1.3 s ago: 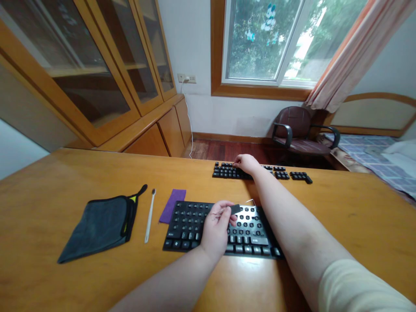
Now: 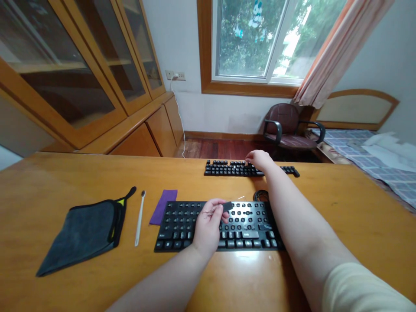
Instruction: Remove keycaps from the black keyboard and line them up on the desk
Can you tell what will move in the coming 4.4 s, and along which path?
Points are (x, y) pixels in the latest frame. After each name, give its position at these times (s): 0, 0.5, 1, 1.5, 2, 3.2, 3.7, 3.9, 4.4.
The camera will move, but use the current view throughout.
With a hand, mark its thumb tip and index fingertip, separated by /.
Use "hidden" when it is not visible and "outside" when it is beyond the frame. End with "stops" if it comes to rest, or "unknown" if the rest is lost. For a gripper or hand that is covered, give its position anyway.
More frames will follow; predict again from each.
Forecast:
right hand: (247, 158)/(247, 158) (244, 162)/(244, 162) (244, 162)/(243, 162) (242, 161)/(236, 163) (242, 163)/(235, 166) (251, 166)/(254, 164) (250, 166)/(254, 164) (251, 167)/(254, 164) (252, 160)/(254, 164)

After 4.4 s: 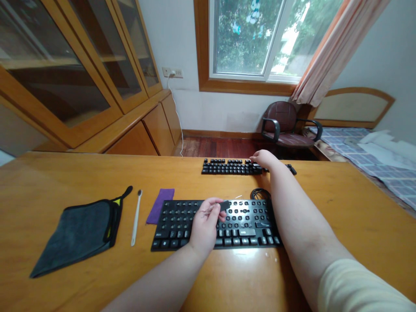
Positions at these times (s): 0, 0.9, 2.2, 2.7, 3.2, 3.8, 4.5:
right hand: (250, 158)/(252, 163) (250, 160)/(252, 163) (239, 161)/(234, 162) (237, 163)/(232, 163) (237, 163)/(232, 162) (257, 154)/(260, 162) (255, 156)/(257, 164)

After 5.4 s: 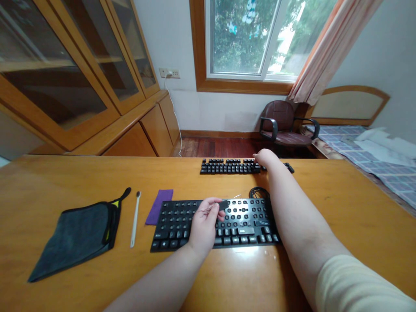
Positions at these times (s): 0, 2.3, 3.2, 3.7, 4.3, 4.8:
black wire keycap puller: (224, 205) (224, 204) (224, 204) (232, 215) (235, 218) (264, 168)
left hand: (218, 204)/(221, 202) (219, 203)/(221, 202) (219, 204)/(221, 201) (228, 211)/(229, 210) (226, 211)/(227, 206) (220, 205)/(222, 200)

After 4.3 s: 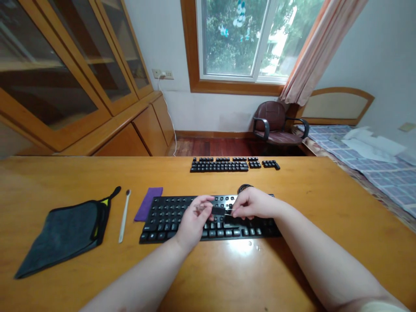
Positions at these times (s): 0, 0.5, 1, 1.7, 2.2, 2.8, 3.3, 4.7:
black wire keycap puller: (219, 211) (251, 166) (253, 169) (251, 170) (251, 170) (251, 171) (251, 171) (255, 163)
right hand: (233, 213)/(235, 215) (257, 174)/(257, 177) (257, 177)/(258, 179) (256, 178)/(257, 181) (255, 178)/(256, 181) (255, 179)/(256, 181) (256, 178)/(256, 181) (260, 172)/(260, 176)

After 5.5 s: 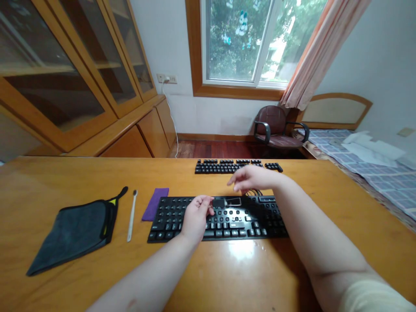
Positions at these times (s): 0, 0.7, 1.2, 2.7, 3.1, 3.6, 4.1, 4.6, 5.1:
right hand: (234, 184)/(231, 183) (249, 156)/(248, 163) (248, 156)/(248, 163) (244, 159)/(242, 164) stops

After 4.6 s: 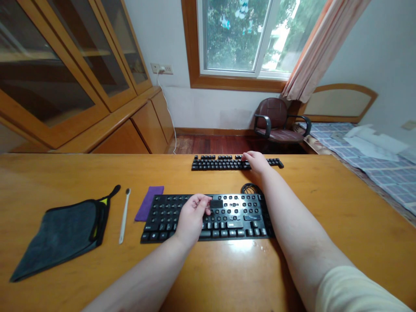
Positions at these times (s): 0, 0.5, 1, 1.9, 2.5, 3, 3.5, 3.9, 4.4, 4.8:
right hand: (244, 154)/(243, 160) (244, 154)/(242, 160) (244, 155)/(242, 160) (243, 155)/(242, 159) (242, 156)/(241, 159) (246, 154)/(244, 158) (250, 153)/(248, 157) (250, 152)/(249, 157) (251, 150)/(248, 154) (328, 142)/(301, 140)

